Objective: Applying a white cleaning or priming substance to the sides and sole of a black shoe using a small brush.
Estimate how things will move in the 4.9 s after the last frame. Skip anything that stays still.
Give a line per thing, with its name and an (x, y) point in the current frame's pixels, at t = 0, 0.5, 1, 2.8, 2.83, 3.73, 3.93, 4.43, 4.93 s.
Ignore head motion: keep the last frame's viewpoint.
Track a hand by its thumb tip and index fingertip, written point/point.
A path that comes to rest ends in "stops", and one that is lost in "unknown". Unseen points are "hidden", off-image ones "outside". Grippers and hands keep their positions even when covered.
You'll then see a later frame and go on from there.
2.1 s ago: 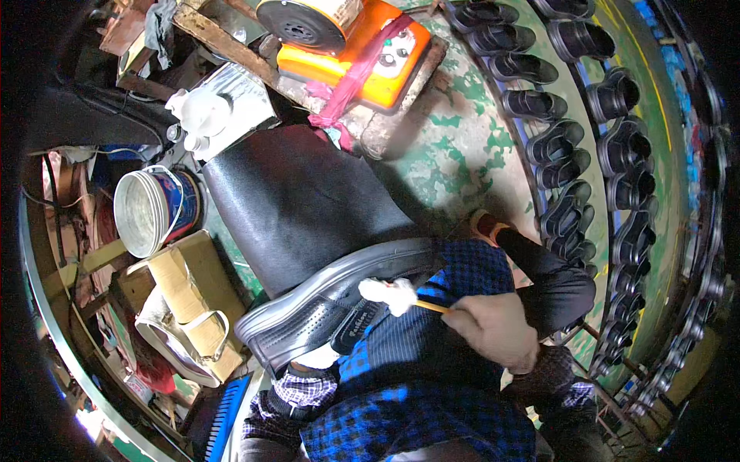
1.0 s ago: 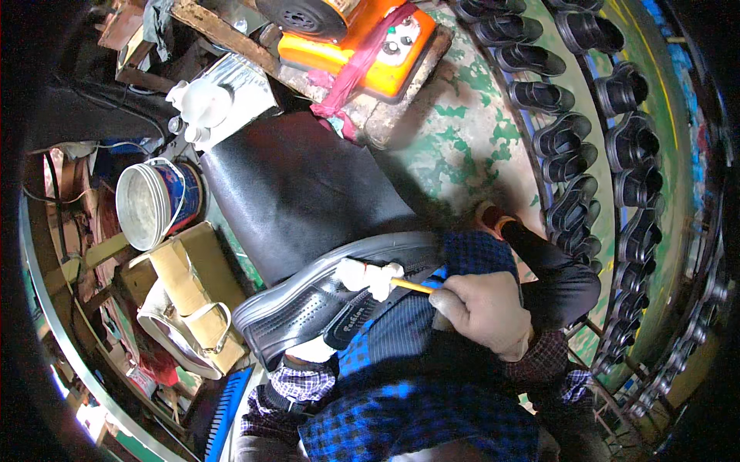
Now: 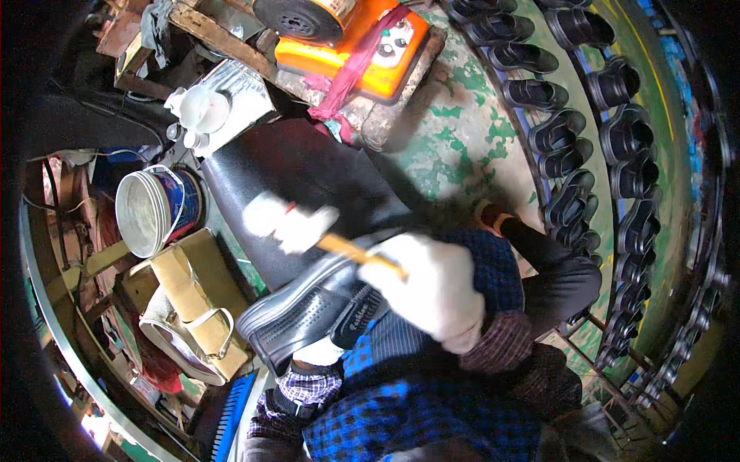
yellow stick with white cloth swab: (321, 239) (376, 188) (304, 253) (327, 248) (333, 248) (404, 206) (357, 243) (292, 230) (374, 185)
small gray piece of sandpaper: (444, 289) (405, 272) hidden hidden hidden (417, 286) (396, 279) stops
left hand: (315, 291)/(345, 266) (316, 288)/(349, 261) (331, 292)/(354, 263) (337, 287)/(359, 272) (337, 288)/(359, 273) (311, 291)/(339, 272) (316, 286)/(344, 266) stops
right hand: (366, 272)/(379, 256) (389, 252)/(399, 242) (365, 278)/(384, 262) (383, 285)/(398, 270) (386, 285)/(400, 270) (410, 270)/(417, 267) (392, 290)/(406, 272) (356, 257)/(371, 247) (397, 257)/(407, 252)

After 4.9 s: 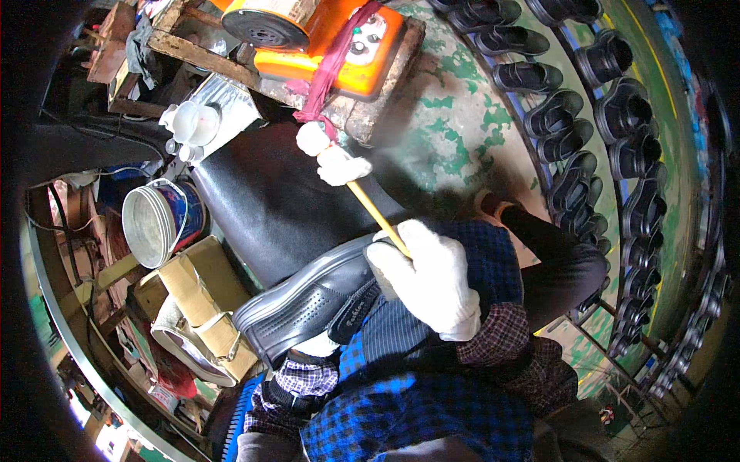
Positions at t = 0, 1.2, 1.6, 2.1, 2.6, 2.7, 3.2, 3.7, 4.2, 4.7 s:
black leather shoe: (327, 292) (324, 288) (324, 287) (329, 287) (313, 294) (310, 296) (316, 296) stops
yellow stick with white cloth swab: (353, 184) (342, 189) (317, 227) (334, 206) (488, 198) (461, 192) (355, 239) (362, 240) (367, 240) (386, 240)
small gray piece of sandpaper: (382, 273) (374, 286) (375, 286) (376, 285) (433, 241) (414, 243) hidden hidden hidden hidden
left hand: (309, 282)/(339, 261) (310, 279)/(342, 251) (310, 276)/(338, 254) (308, 285)/(333, 258) (332, 276)/(351, 252) (329, 277)/(351, 252) (330, 290)/(336, 259) (327, 286)/(337, 253) (325, 289)/(339, 260) (334, 292)/(344, 259)
right hand: (380, 254)/(390, 248) (370, 251)/(389, 250) (363, 268)/(387, 266) (376, 251)/(397, 250) (436, 237)/(433, 226) (425, 233)/(422, 227) (345, 263)/(362, 244) (353, 266)/(363, 242) (360, 267)/(374, 248) (372, 267)/(383, 247)

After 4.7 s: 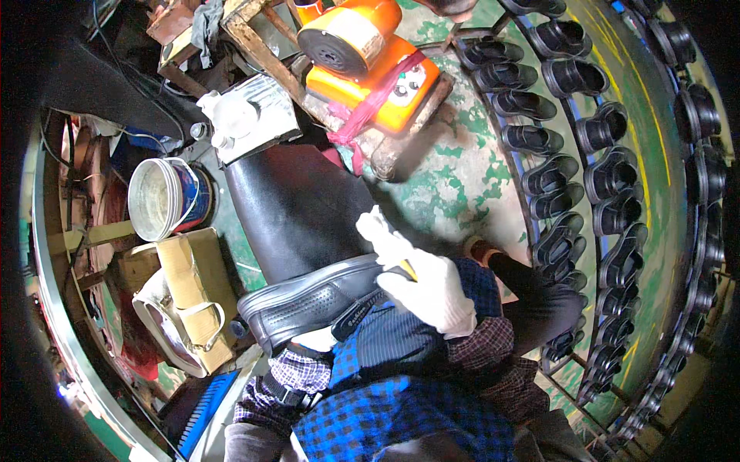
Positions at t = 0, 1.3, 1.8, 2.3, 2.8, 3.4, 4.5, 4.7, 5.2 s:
black leather shoe: (325, 297) (325, 300) (265, 262) (250, 254) hidden hidden hidden hidden hidden
yellow stick with white cloth swab: (398, 255) (417, 246) (403, 170) (334, 147) (329, 157) (379, 193) (422, 169) (387, 218) (394, 221)
small gray piece of sandpaper: hidden (403, 292) (369, 263) (303, 255) (291, 268) (313, 291) (340, 264) (324, 304) (327, 303)
left hand: (344, 293)/(356, 268) (338, 294)/(353, 268) (293, 262)/(278, 228) (252, 242)/(251, 206) unknown
right hand: (382, 277)/(394, 262) (395, 268)/(406, 258) (368, 228)/(360, 220) (285, 208)/(291, 194) (272, 213)/(289, 193) (292, 249)/(300, 236) (321, 227)/(339, 221) (323, 240)/(340, 242) (325, 236)/(339, 240)

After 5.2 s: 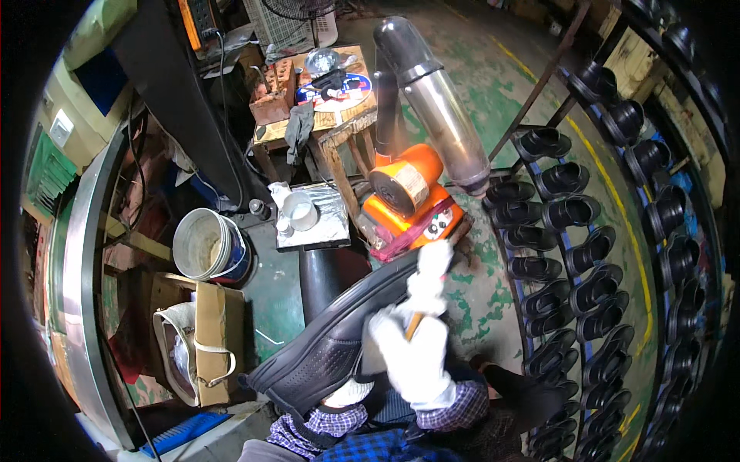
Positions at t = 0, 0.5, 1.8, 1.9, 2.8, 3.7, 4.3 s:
black leather shoe: hidden hidden hidden hidden (339, 337) (344, 337) (331, 322)
yellow stick with white cloth swab: (421, 307) (413, 314) (441, 295) (429, 310) (429, 284) (445, 288) (405, 340)
small gray piece of sandpaper: (371, 349) (367, 354) (392, 337) (383, 351) (395, 331) (403, 336) (399, 380)
right hand: (380, 309)/(387, 313) (383, 309)/(390, 316) (389, 314)/(397, 306) (387, 313)/(395, 303) (393, 304)/(402, 282) (399, 311)/(405, 311) (395, 356)/(399, 346)

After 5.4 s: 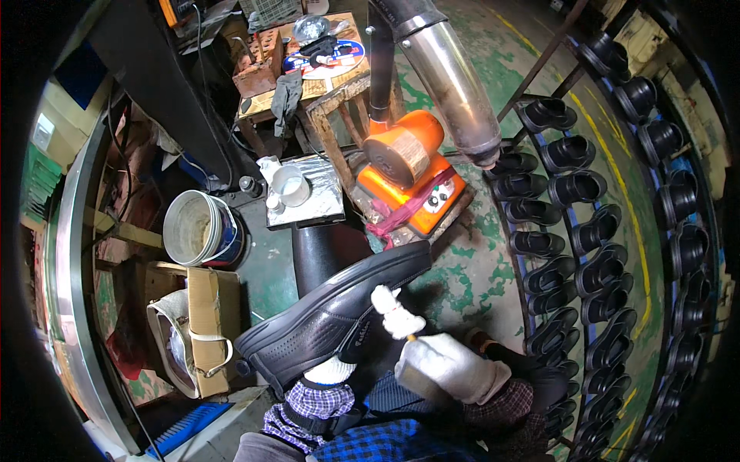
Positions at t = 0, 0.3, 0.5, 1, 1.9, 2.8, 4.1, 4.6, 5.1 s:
black leather shoe: (331, 310) (331, 311) (334, 311) (333, 330) (342, 326) (338, 328) (339, 349) (344, 346) (338, 350)
yellow stick with white cloth swab: (407, 329) (450, 295) (445, 278) (417, 292) (440, 265) (411, 295) (430, 297) (406, 312) (408, 322)
small gray piece of sandpaper: (421, 383) (446, 354) (418, 336) (385, 334) (401, 320) (385, 345) (412, 342) (404, 354) (410, 365)
left hand: (336, 308)/(358, 280) (334, 309)/(350, 283) (335, 311)/(349, 285) (357, 325)/(355, 295) (356, 327)/(366, 297) (369, 325)/(370, 293) (343, 343)/(370, 330) (359, 351)/(369, 335) (357, 358)/(362, 339)
right hand: (405, 362)/(396, 358) (437, 317)/(423, 335) (415, 305)/(412, 301) (387, 292)/(398, 275) (395, 291)/(402, 283) (386, 303)/(395, 297) (411, 319)/(410, 320) (396, 338)/(404, 328) (400, 347)/(409, 341)

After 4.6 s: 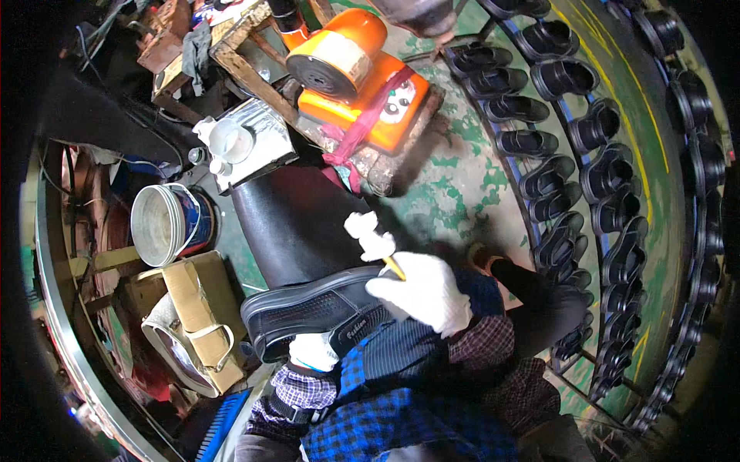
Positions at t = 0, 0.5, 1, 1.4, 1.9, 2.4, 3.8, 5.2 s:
yellow stick with white cloth swab: (384, 254) (390, 265) (410, 262) (431, 315) (390, 309) (409, 317) (389, 313) (390, 304)
small gray piece of sandpaper: (393, 306) (403, 317) (416, 312) (436, 344) (402, 342) (415, 343) hidden hidden
left hand: (342, 311)/(351, 289) (345, 318)/(346, 293) (308, 299)/(330, 278) (297, 297)/(325, 277) (305, 292)/(346, 281) (303, 290)/(343, 279) (303, 298)/(342, 286) (296, 296)/(336, 282)
right hand: (379, 288)/(387, 274) (387, 297)/(397, 286) (399, 294)/(404, 288) (429, 329)/(430, 321) (413, 329)/(405, 317) (409, 329)/(401, 312) (394, 322)/(412, 321) (399, 314)/(411, 313)

